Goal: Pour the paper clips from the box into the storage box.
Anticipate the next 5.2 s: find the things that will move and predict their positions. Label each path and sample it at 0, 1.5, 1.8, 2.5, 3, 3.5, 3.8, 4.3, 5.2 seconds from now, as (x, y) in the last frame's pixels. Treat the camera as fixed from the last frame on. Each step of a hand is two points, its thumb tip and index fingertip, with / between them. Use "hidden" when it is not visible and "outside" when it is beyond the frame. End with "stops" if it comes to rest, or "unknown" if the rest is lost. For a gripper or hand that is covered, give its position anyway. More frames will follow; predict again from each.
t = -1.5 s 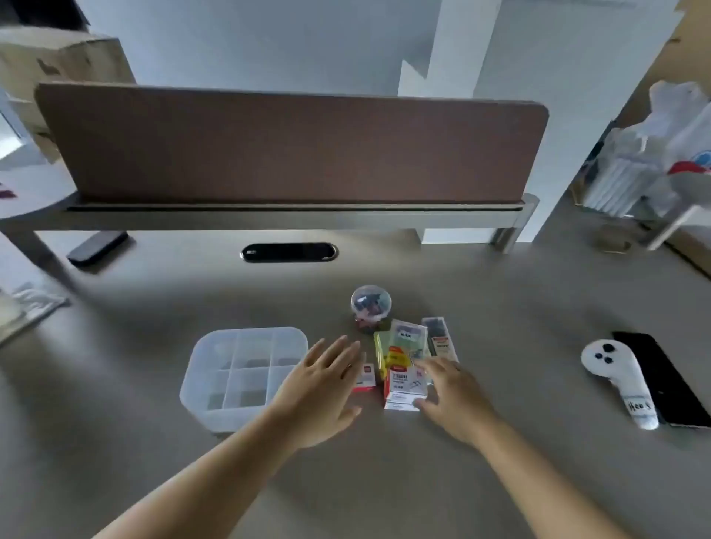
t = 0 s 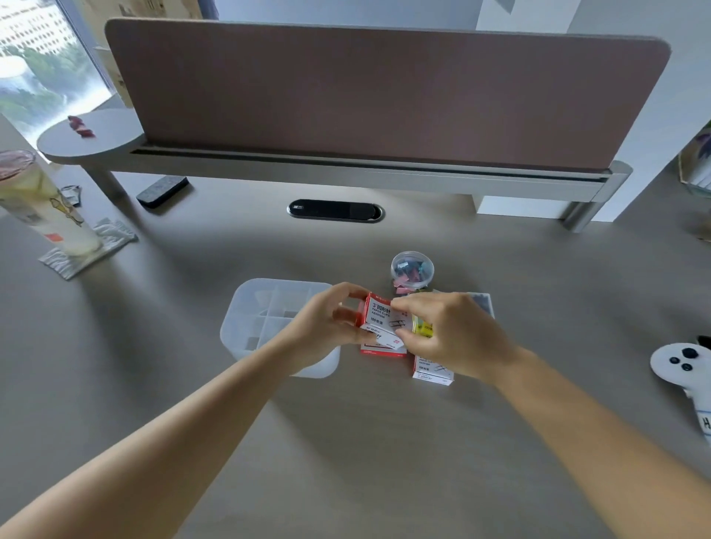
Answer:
red and white paper clip box: (384, 321) (250, 372) (244, 318) (231, 295) (249, 287) (251, 291) (244, 287) (247, 291) (249, 303)
boxful of metal paper clips: hidden hidden (245, 315) (230, 294) (250, 284) (249, 293) (242, 290) (243, 301) (251, 310)
left hand: (371, 341)/(375, 307) (246, 377)/(241, 348) (241, 326)/(237, 299) (225, 307)/(224, 287) (244, 294)/(245, 273) (248, 281)/(248, 280) (245, 279)/(242, 274) (250, 289)/(244, 275) (248, 297)/(244, 285)
right hand: (398, 326)/(391, 300) (255, 375)/(245, 357) (251, 315)/(242, 301) (253, 270)/(231, 282) (250, 275)/(249, 267) (248, 281)/(249, 279) (242, 283)/(241, 279) (243, 287)/(254, 287) (258, 318)/(233, 299)

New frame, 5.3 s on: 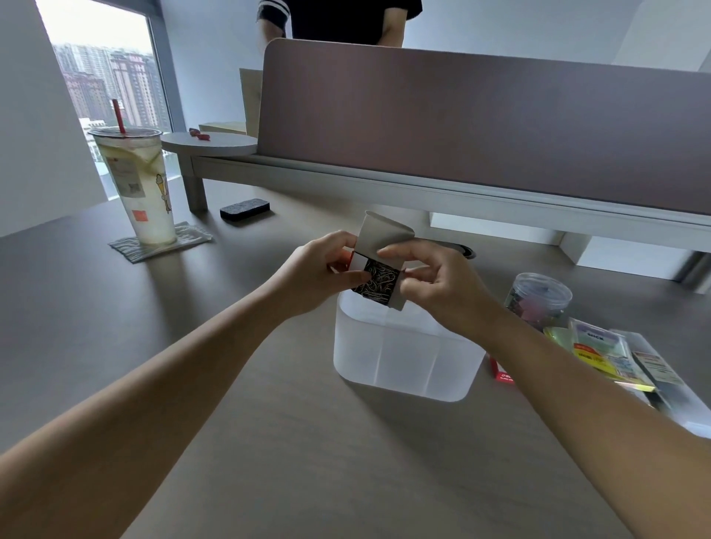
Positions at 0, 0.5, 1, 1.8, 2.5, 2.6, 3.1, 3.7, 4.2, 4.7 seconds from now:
boxful of metal paper clips: (378, 281) (375, 285) (376, 286) (372, 290) (371, 285) (371, 286) (368, 286) (364, 298) (357, 297) (357, 371)
left hand: (364, 278)/(372, 254) (360, 281)/(371, 252) (355, 286)/(374, 251) (348, 288)/(370, 255) (350, 286)/(371, 245) (349, 287)/(372, 248) (346, 285)/(370, 239) (340, 291)/(363, 250) (341, 286)/(365, 244) (333, 284)/(357, 238)
right hand: (395, 280)/(375, 251) (383, 286)/(369, 251) (388, 286)/(370, 254) (384, 288)/(367, 255) (380, 290)/(364, 258) (381, 291)/(365, 260) (383, 293)/(363, 263) (388, 302)/(360, 264) (386, 294)/(359, 259) (397, 293)/(364, 258)

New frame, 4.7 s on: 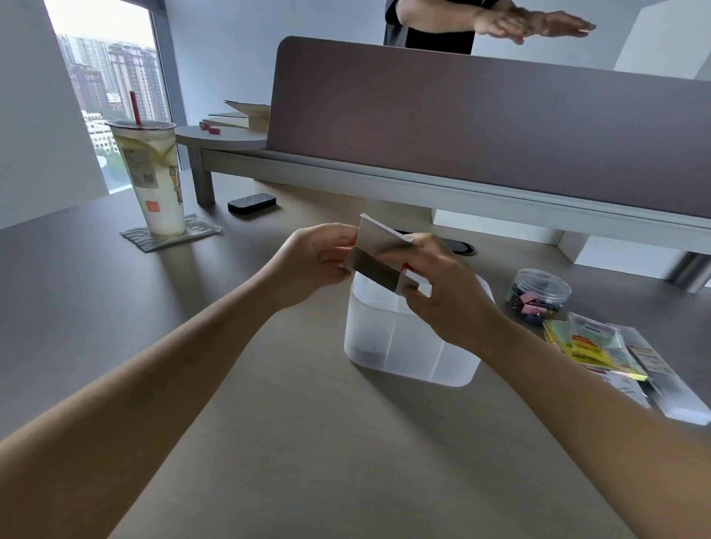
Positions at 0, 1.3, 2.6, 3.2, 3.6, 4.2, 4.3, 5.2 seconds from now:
red and white paper clip box: (379, 258) (286, 413) (289, 354) stops
red and white paper clip box: hidden (649, 439) (487, 463) (411, 398) (402, 350) (390, 303) (385, 298) (381, 266)
left hand: (346, 274)/(370, 230) (291, 413)/(259, 391) (378, 443)/(353, 360) (379, 388)/(394, 351) (381, 347)/(394, 311) (375, 305)/(385, 268) (374, 298)/(380, 263) (364, 279)/(371, 253)
right hand: (407, 283)/(377, 249) (451, 479)/(446, 417) (466, 441)/(465, 406) (413, 373)/(401, 358) (405, 345)/(388, 308) (395, 299)/(375, 272) (390, 294)/(370, 270) (411, 229)/(418, 230)

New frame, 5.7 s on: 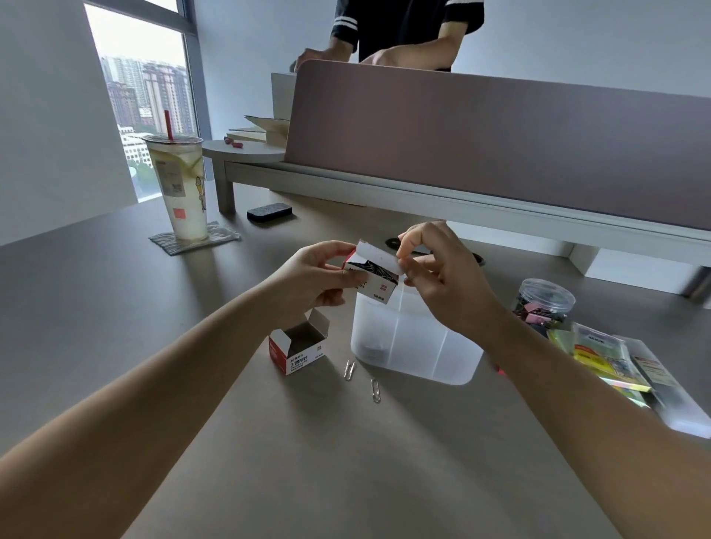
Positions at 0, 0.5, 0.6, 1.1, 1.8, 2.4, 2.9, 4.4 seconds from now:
red and white paper clip box: (372, 273) (368, 269) (371, 269) (388, 262) (394, 265) (388, 266) stops
boxful of metal paper clips: (375, 269) (369, 262) (372, 262) (387, 259) (389, 270) (386, 272) (384, 275) (386, 278)
left hand: (365, 282)/(369, 261) (359, 279)/(368, 256) (362, 279)/(372, 255) (381, 262)/(379, 250) (371, 274)/(386, 257) (365, 280)/(378, 251) (360, 286)/(374, 252) (360, 280)/(378, 248)
right hand: (396, 256)/(401, 258) (386, 259)/(375, 234) (384, 262)/(377, 236) (385, 268)/(385, 241) (392, 284)/(402, 258) (389, 287)/(404, 258) (395, 292)/(389, 259) (399, 302)/(390, 263)

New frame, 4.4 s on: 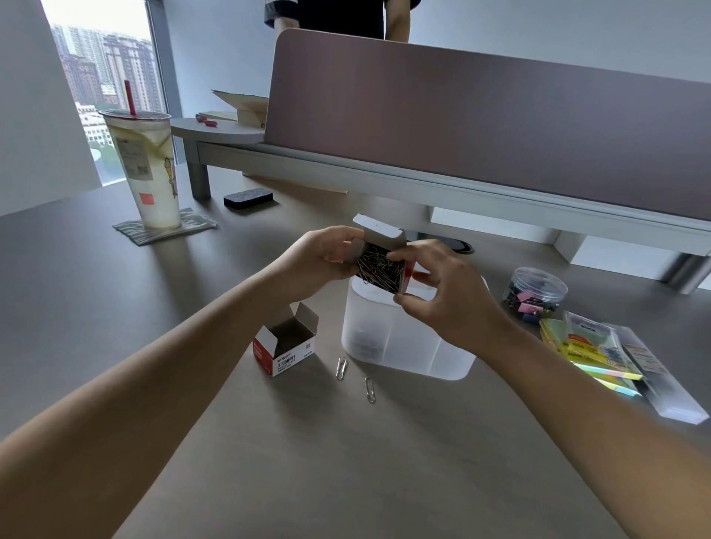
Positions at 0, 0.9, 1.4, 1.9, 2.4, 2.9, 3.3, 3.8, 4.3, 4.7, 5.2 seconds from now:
red and white paper clip box: (380, 260) (378, 259) (377, 258) (375, 257) (373, 258) (378, 258) (375, 258) (386, 260) (367, 254) (361, 256) (372, 255)
boxful of metal paper clips: (379, 269) (379, 270) (376, 277) (379, 274) (372, 276) (384, 272) (383, 272) (394, 273) (369, 338) stops
left hand: (351, 271)/(369, 237) (353, 273)/(372, 233) (350, 272)/(369, 236) (351, 270)/(369, 233) (353, 270)/(368, 229) (357, 274)/(373, 233) (357, 268)/(369, 228) (365, 272)/(378, 232) (355, 267)/(363, 225) (355, 268)/(359, 223) (356, 265)/(368, 223)
right hand: (394, 295)/(383, 253) (400, 296)/(380, 255) (400, 294)/(380, 254) (401, 293)/(380, 253) (399, 293)/(379, 250) (404, 294)/(384, 255) (405, 294)/(384, 258) (415, 294)/(393, 257) (402, 292)/(376, 258) stops

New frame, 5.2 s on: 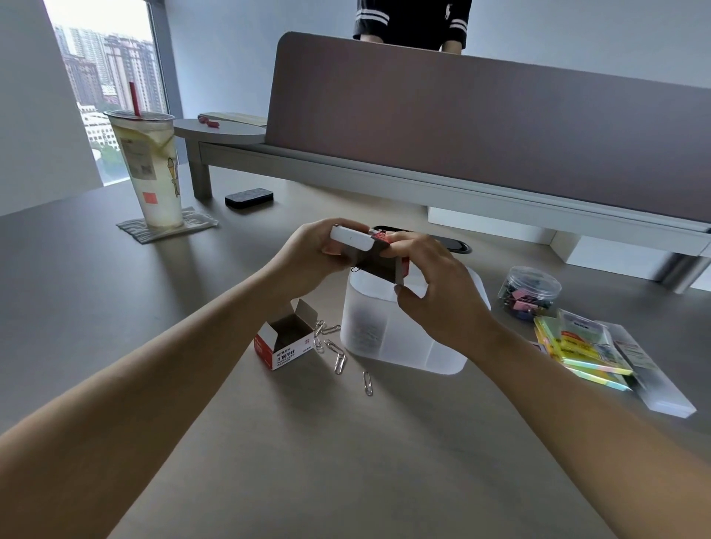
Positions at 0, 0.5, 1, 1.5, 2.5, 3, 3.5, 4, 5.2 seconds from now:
red and white paper clip box: (286, 339) (286, 339) (286, 339) (286, 339) (245, 310) (235, 330) stops
red and white paper clip box: (370, 252) (373, 253) (381, 251) (237, 300) (162, 326) stops
small bunch of metal paper clips: (338, 352) (338, 352) (338, 352) (338, 352) (326, 340) (343, 361) (362, 383) (356, 388) (358, 389)
left hand: (355, 263)/(366, 222) (362, 269)/(368, 224) (360, 284)/(367, 242) (248, 314)/(221, 288) (230, 324)/(244, 291) (229, 361)/(226, 321) (337, 394)/(338, 344) (329, 386)/(336, 370) (328, 342)/(339, 343)
right hand: (398, 287)/(382, 251) (423, 283)/(390, 261) (397, 274)/(396, 236) (354, 361)/(346, 333) (327, 368)/(329, 324) (297, 353)/(296, 316) (376, 398)/(376, 344) (367, 388)/(364, 371) (371, 351)/(366, 343)

